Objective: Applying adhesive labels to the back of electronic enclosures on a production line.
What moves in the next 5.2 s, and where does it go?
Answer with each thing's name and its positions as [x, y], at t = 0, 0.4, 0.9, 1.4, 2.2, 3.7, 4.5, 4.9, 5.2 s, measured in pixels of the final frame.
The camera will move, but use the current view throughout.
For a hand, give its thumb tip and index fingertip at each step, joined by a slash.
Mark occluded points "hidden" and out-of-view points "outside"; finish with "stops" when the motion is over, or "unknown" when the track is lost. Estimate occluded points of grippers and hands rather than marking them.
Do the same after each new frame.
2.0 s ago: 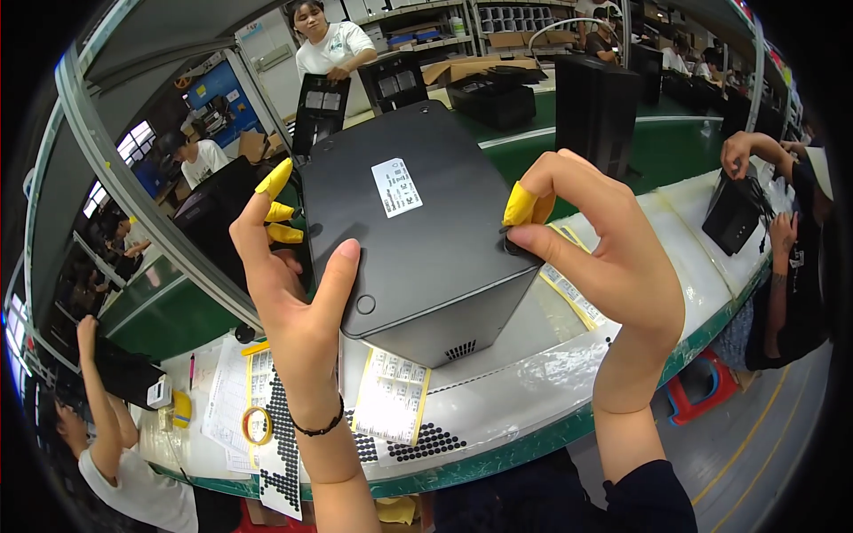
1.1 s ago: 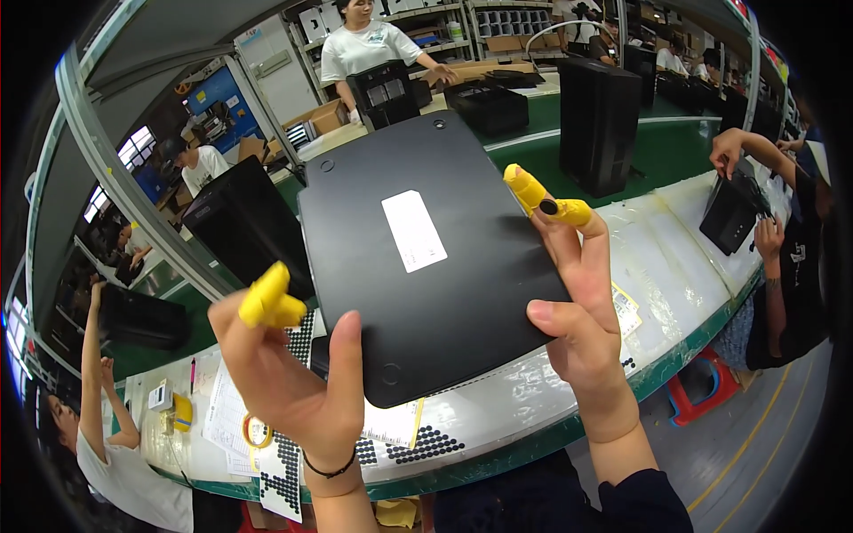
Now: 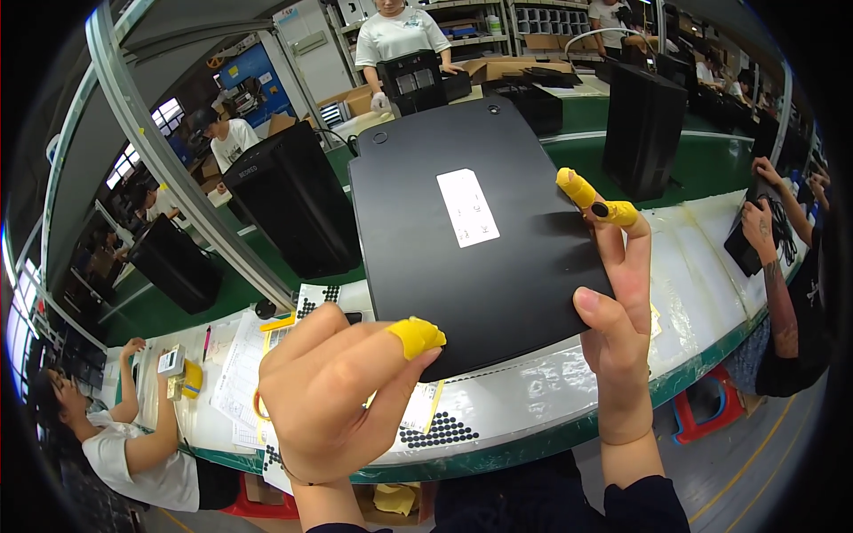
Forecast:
black enclosure: [477, 240] [477, 242] [485, 268] [489, 323] [515, 373] [527, 398] [495, 272] [470, 206] [488, 170]
round black rubber pad: hidden hidden hidden hidden [619, 478] hidden [611, 362] hidden hidden
round black rubber pad: [600, 209] [601, 222] [637, 286] [626, 275] [607, 256] hidden [526, 125] hidden hidden
round black rubber pad: [437, 352] [434, 358] [451, 429] [465, 487] [496, 526] hidden [456, 417] [426, 210] [447, 169]
round black rubber pad: hidden hidden hidden hidden [350, 278] [451, 365] [392, 157] hidden hidden
left hand: [422, 361]/[407, 338] [424, 365]/[398, 310] [459, 418]/[437, 338] [430, 373]/[245, 270] [454, 442]/[273, 342] [440, 395]/[423, 394] [376, 143]/[352, 96] [488, 348]/[499, 333] [519, 289]/[541, 274]
right hand: [582, 303]/[592, 202] [582, 313]/[594, 211] [597, 360]/[632, 268] [596, 450]/[635, 408] [630, 281]/[627, 260] [627, 312]/[602, 187] [627, 400]/[608, 255] [552, 195]/[550, 150] [540, 147]/[549, 111]

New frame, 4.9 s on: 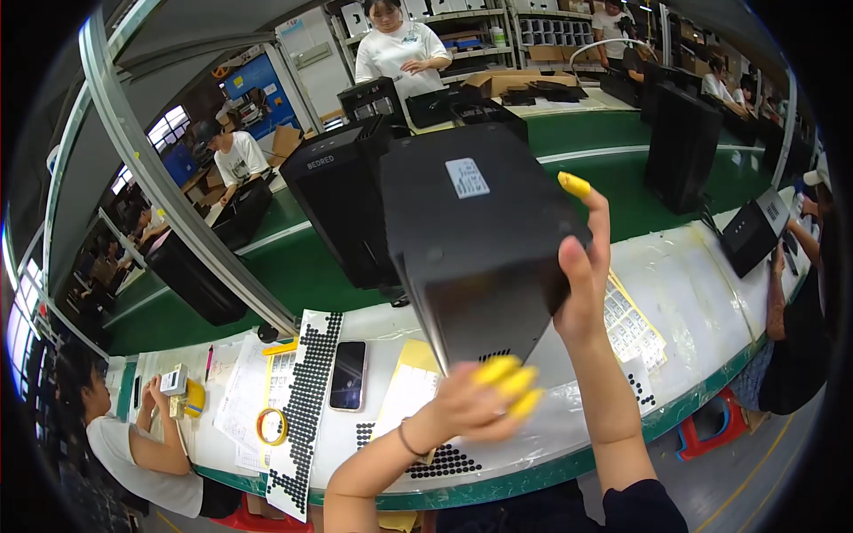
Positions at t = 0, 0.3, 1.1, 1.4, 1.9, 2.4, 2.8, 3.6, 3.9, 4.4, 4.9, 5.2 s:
black enclosure: [480, 247] [498, 199] [535, 150] [539, 163] [552, 157] stops
black enclosure: [344, 203] [344, 203] [344, 203] [344, 203] [389, 173] [430, 279] [425, 285] [519, 282] [518, 291] stops
yellow label sheet: [409, 386] [409, 386] [409, 386] [409, 386] [409, 386] [409, 386] [409, 386] [425, 401] [423, 399] [412, 405] [416, 445] [438, 473]
round black rubber pad: [435, 253] [456, 198] hidden hidden hidden hidden hidden hidden hidden hidden hidden hidden
left hand: [494, 388]/[505, 374] [526, 319]/[550, 305] [531, 247]/[547, 235] [353, 156]/[314, 166] [327, 159]/[304, 162] [358, 263]/[378, 245] [414, 295]/[383, 243] [413, 374]/[390, 337] [401, 378]/[380, 338] [395, 390]/[381, 359] [403, 486]/[343, 446] [404, 479]/[372, 456]
right hand: [569, 245]/[566, 187] [557, 186]/[565, 142] [573, 118]/[577, 103] [573, 102]/[581, 99] [549, 149]/[548, 150] [548, 243]/[514, 259] [538, 245]/[519, 250] [592, 299]/[583, 289] [602, 325]/[590, 317] [588, 381]/[602, 352] [461, 464]/[458, 442] [457, 475]/[452, 463]

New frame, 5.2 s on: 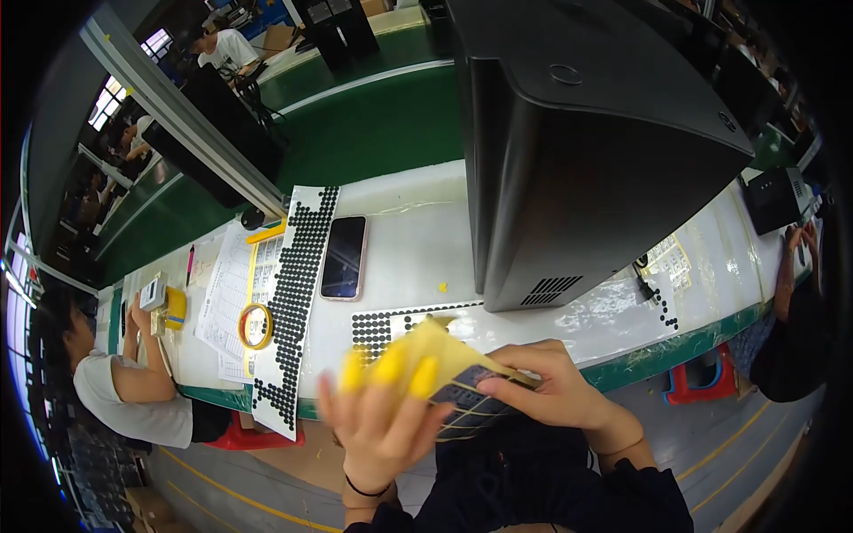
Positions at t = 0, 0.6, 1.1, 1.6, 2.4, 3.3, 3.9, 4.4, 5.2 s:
black enclosure: [586, 147] [586, 147] [586, 147] [586, 147] [586, 147] [586, 147] [586, 147] [577, 143] [609, 274]
yellow label sheet: [460, 382] [495, 391] [518, 417] [526, 411] [526, 394] [483, 397] [405, 252] [408, 231] [408, 231]
silver printed label: hidden hidden hidden hidden hidden hidden hidden [724, 99] [750, 335]
left hand: [418, 391]/[380, 360] [482, 389]/[490, 357] [503, 394]/[507, 370] [504, 392]/[512, 377] [491, 385]/[500, 381] [469, 371]/[475, 358] [383, 205]/[355, 185] [544, 100]/outside outside/[328, 357]
right hand: [485, 385]/[477, 369] [501, 385]/[506, 364] [512, 389]/[516, 367] [529, 378]/[535, 365] [554, 354]/[559, 348] [527, 350]/[526, 336] [712, 300]/[730, 281] [744, 76]/[724, 12] [749, 300]/[786, 147]

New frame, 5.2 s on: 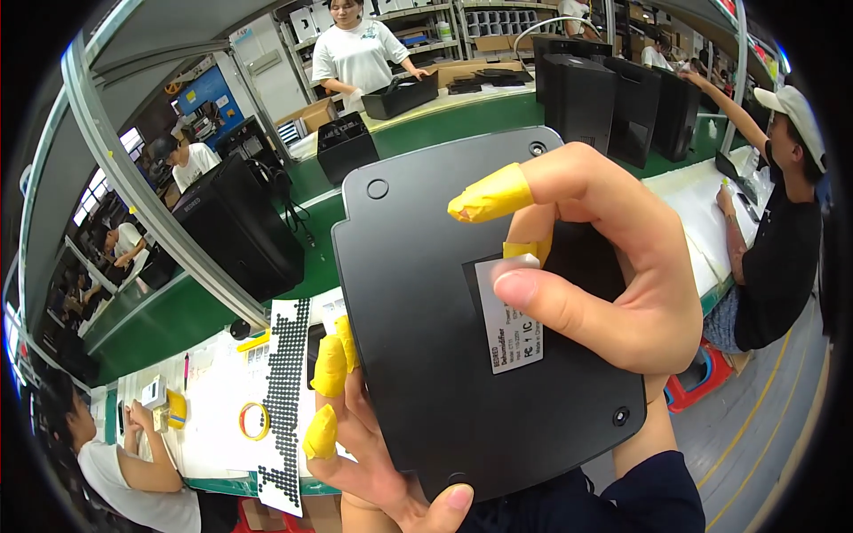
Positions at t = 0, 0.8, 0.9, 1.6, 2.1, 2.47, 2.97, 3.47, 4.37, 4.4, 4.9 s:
black enclosure: [480, 317] [481, 321] [482, 322] [480, 323] [478, 313] [480, 233] [480, 241] [480, 241] [480, 241] [480, 241] [452, 234]
silver printed label: [510, 314] [513, 331] [514, 332] [517, 339] [485, 307] [432, 156] hidden hidden [440, 153] stops
round black rubber pad: hidden hidden hidden hidden hidden hidden hidden hidden [527, 167] [532, 167] [528, 130]
left hand: [497, 493]/[303, 367] [465, 501]/[293, 394] [465, 504]/[296, 394] [489, 519]/[325, 417] [463, 489]/[360, 369] [374, 218]/[363, 167] [399, 360]/[389, 333] [431, 426]/[436, 414] [427, 411]/[425, 407] [421, 406]/[419, 403] [361, 318]/[346, 319]
right hand: [517, 296]/[489, 206] [521, 307]/[497, 237] [524, 306]/[500, 238] [522, 344]/[507, 277] [600, 142]/[579, 98] [500, 396]/[506, 389] [444, 427]/[431, 417] [457, 407]/[457, 398] [536, 179]/[546, 157] [539, 180]/[549, 160] [530, 191]/[530, 134]

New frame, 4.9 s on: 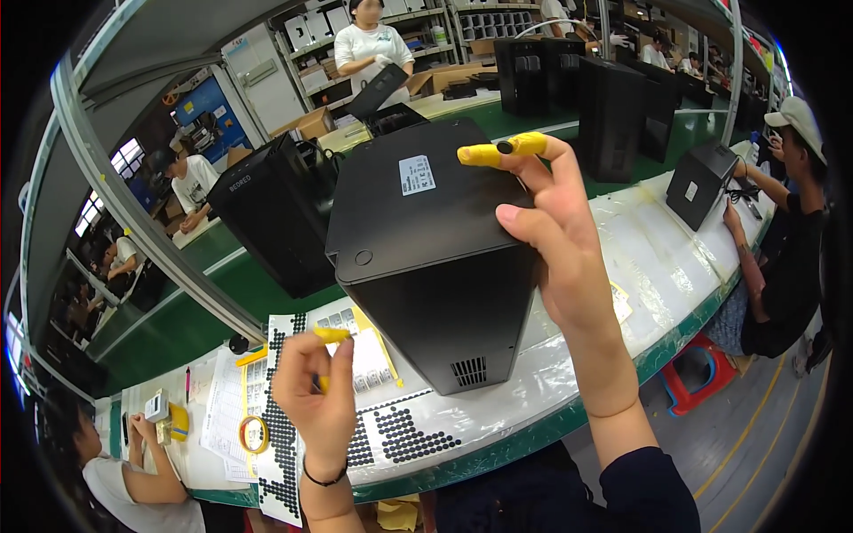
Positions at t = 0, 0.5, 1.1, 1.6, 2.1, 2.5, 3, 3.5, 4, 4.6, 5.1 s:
black enclosure: [437, 253] [441, 258] [438, 259] [441, 323] [445, 335] [441, 343] [436, 341] [449, 341] [441, 337] [441, 341] [431, 238]
silver printed label: [416, 175] [413, 176] [409, 177] [429, 321] [432, 349] [431, 361] [429, 343] [442, 345] [434, 333] [431, 328] [399, 168]
round black rubber pad: hidden hidden hidden hidden hidden hidden hidden [587, 440] [583, 434] [583, 416] [479, 215]
round black rubber pad: [505, 147] [515, 150] [510, 154] [608, 441] [596, 469] [618, 448] [558, 300] [475, 166] [468, 162] [459, 158] [435, 86]
round black rubber pad: hidden [366, 257] hidden hidden [387, 499] [400, 517] [406, 503] [417, 507] [406, 497] [411, 492] [338, 264]
round black rubber pad: hidden hidden hidden [319, 204] [326, 207] [316, 219] [306, 232] hidden hidden hidden hidden
left hand: [344, 344]/[330, 345] [348, 260]/[338, 244] [337, 310]/[337, 274] [308, 214]/[259, 163] [312, 210]/[310, 178] [312, 234]/[283, 182] [300, 225]/[304, 169] [318, 226]/[308, 162] [313, 217]/[311, 159] [313, 210]/[316, 157] [356, 327]/[331, 286]
right hand: [508, 214]/[508, 150] [512, 221]/[512, 141] [513, 226]/[515, 145] [550, 460]/[610, 417] [548, 464]/[603, 452] [558, 454]/[626, 429] [566, 444]/[625, 381] [494, 167]/[502, 142] [504, 172]/[508, 162] [510, 152]/[483, 99] [470, 274]/[499, 177]

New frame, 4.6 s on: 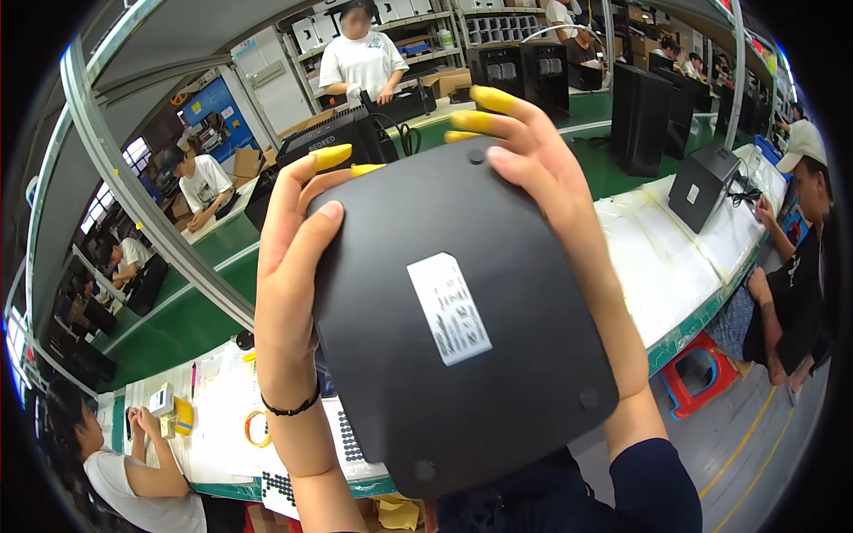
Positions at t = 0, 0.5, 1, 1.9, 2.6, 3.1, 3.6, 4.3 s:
black enclosure: [460, 317] [470, 216] [431, 166] [483, 95] [469, 123] [480, 105] stops
black enclosure: [340, 140] [340, 140] [340, 140] [340, 140] [390, 162] [402, 152] [446, 240] [441, 241]
silver printed label: [449, 309] [432, 158] [403, 151] [472, 78] [464, 76] [477, 71] [477, 71] hidden
round black rubber pad: [588, 398] [492, 212] [511, 269] hidden hidden hidden hidden hidden
round black rubber pad: [476, 157] [452, 91] [438, 56] hidden hidden hidden hidden hidden
round black rubber pad: [424, 470] [360, 253] [358, 304] hidden hidden hidden hidden hidden
left hand: [341, 200]/[343, 153] [374, 314]/[351, 275] [499, 292]/[528, 280] [498, 258]/[517, 247] [326, 128]/[321, 140] [339, 143]/[329, 143] [381, 304]/[397, 288] [459, 336]/[385, 289]
right hand: [522, 153]/[498, 105] [484, 265]/[511, 177] [501, 276]/[543, 149] [514, 97]/[517, 84] [501, 83]/[521, 90] [494, 102]/[501, 96] [519, 159]/[482, 174] [504, 215]/[514, 196]

